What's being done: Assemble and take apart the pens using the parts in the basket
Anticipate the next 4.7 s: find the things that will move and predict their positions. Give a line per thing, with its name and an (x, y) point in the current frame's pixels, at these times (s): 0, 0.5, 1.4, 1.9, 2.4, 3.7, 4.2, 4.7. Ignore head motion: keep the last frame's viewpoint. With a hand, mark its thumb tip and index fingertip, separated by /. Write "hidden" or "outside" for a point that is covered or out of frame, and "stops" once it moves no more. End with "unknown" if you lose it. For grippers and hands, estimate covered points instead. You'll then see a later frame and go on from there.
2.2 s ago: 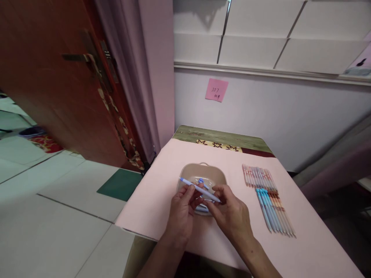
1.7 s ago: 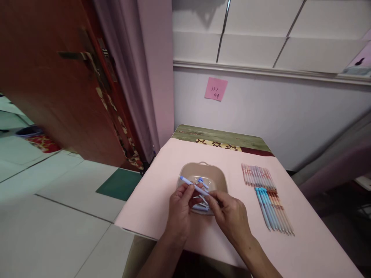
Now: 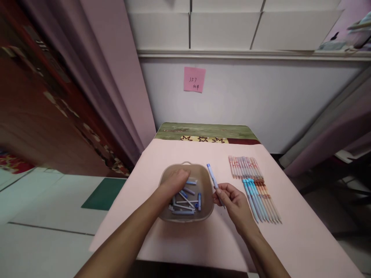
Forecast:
light blue pen: (214, 182) (196, 196) (185, 201) (188, 205) (199, 207) (243, 191) (245, 193) (245, 193)
beige plastic basket: (187, 193) (187, 193) (187, 193) (187, 193) (187, 193) (184, 193) (188, 180) (189, 173)
small blue pen cap: hidden (172, 184) (161, 194) (164, 197) (184, 197) hidden hidden hidden
left hand: (187, 176)/(186, 177) (171, 184)/(171, 180) (157, 193)/(161, 188) (162, 196)/(165, 191) (183, 195)/(180, 190) (167, 214)/(159, 192) (177, 203)/(172, 191) (162, 190)/(157, 181)
right hand: (218, 190)/(215, 191) (204, 203)/(201, 201) (192, 212)/(192, 208) (193, 212)/(193, 209) (208, 215)/(207, 215) (237, 199)/(239, 201) (213, 187)/(211, 188) (214, 172)/(212, 173)

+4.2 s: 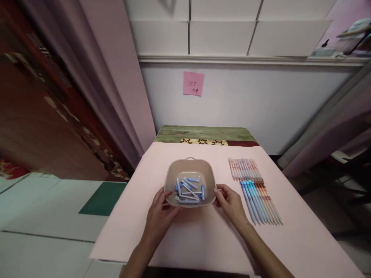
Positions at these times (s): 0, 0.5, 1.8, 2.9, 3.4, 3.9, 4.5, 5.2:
short light blue pen barrel: hidden hidden hidden (184, 170) (183, 166) (153, 176) (169, 168) (204, 162)
left hand: (179, 206)/(174, 194) (164, 193)/(160, 185) (161, 183)/(162, 181) (164, 180)/(165, 175) (175, 173)/(180, 166) (152, 174)/(153, 173) (174, 171)/(174, 170) (184, 167)/(185, 168)
right hand: (215, 189)/(213, 190) (215, 174)/(214, 175) unknown

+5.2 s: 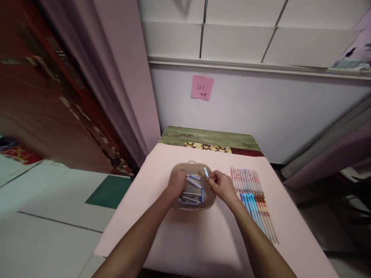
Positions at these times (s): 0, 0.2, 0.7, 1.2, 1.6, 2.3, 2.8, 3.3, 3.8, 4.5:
short light blue pen barrel: (206, 173) (200, 175) (192, 180) (167, 182) (166, 182) stops
blue pen push button: hidden (187, 176) (190, 178) (161, 175) (161, 176) stops
left hand: (187, 175)/(187, 176) (187, 178)/(189, 174) (187, 185)/(190, 185) (167, 180)/(167, 180) (166, 180)/(167, 180) (167, 180)/(167, 181) (165, 181)/(166, 181) stops
right hand: (209, 179)/(210, 182) (205, 180)/(205, 182) (193, 182)/(191, 182) (197, 199)/(196, 198) (193, 202)/(195, 197) (205, 177)/(205, 178) (203, 181)/(200, 183) (203, 181)/(200, 181) (203, 176)/(201, 178) (194, 183)/(195, 182)

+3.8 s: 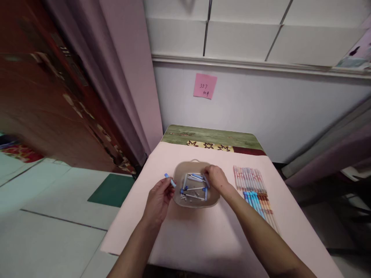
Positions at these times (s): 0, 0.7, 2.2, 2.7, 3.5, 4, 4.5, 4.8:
blue pen push button: (166, 175) (165, 176) (170, 177) (171, 179) (164, 182) (167, 183) (166, 183) (163, 183)
left hand: (172, 179)/(172, 180) (170, 180)/(171, 180) (177, 182)/(175, 180) (178, 183)/(176, 181) (170, 186)/(170, 184) (173, 187)/(172, 184) (173, 187)/(173, 185) (169, 186)/(170, 185)
right hand: (207, 174)/(205, 176) (198, 181)/(199, 180) (218, 175)/(215, 173) (207, 189)/(204, 189) (187, 196)/(186, 196) (217, 175)/(217, 172) (207, 191)/(203, 191) (204, 188)/(203, 188)

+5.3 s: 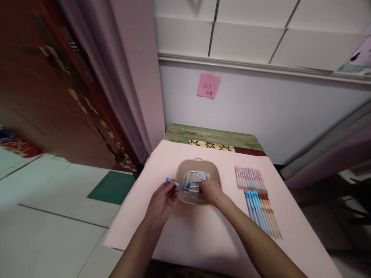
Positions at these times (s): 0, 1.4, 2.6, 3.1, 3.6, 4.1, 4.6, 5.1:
short light blue pen barrel: (174, 183) (181, 190) (198, 214) (196, 214) (197, 217) (187, 211) (175, 211) (190, 215)
blue pen push button: (168, 180) (175, 186) hidden (189, 209) (189, 212) (179, 210) (168, 207) (186, 209)
left hand: (174, 183)/(174, 181) (183, 189)/(181, 190) (195, 211)/(197, 213) (195, 211)/(195, 212) (198, 215)/(197, 214) (184, 210)/(187, 211) (174, 210)/(175, 210) (197, 221)/(195, 215)
right hand: (202, 194)/(202, 192) (199, 202)/(195, 199) (210, 227)/(208, 224) (209, 223)/(207, 221) (208, 225)/(206, 224) (213, 221)/(214, 217) (195, 214)/(193, 215) (198, 219)/(194, 215)

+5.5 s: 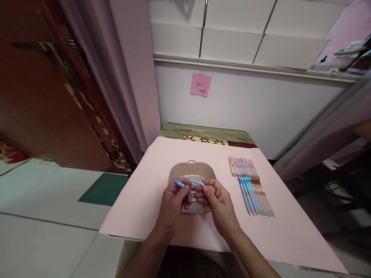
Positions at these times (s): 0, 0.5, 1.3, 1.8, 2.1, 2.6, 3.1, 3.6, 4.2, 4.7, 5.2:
short light blue pen barrel: (182, 185) (188, 191) (181, 189) (178, 189) (176, 188) (164, 187) (167, 188) (180, 192) (181, 194) stops
blue pen push button: (176, 182) (181, 192) (174, 188) (172, 187) (170, 187) (156, 187) (161, 188) (174, 190) (174, 193) stops
left hand: (191, 185)/(191, 184) (205, 190)/(202, 190) (194, 187)/(193, 186) (190, 185)/(189, 187) (188, 184)/(188, 186) (175, 182)/(174, 183) (178, 182)/(177, 185) (192, 187)/(190, 190) (193, 189)/(192, 193) stops
right hand: (204, 185)/(203, 185) (208, 192)/(206, 191) (203, 193)/(203, 191) (206, 189)/(201, 185) (208, 185)/(204, 184) (210, 185)/(213, 189) (215, 180)/(213, 176) (203, 188)/(203, 184) (200, 192)/(199, 193) stops

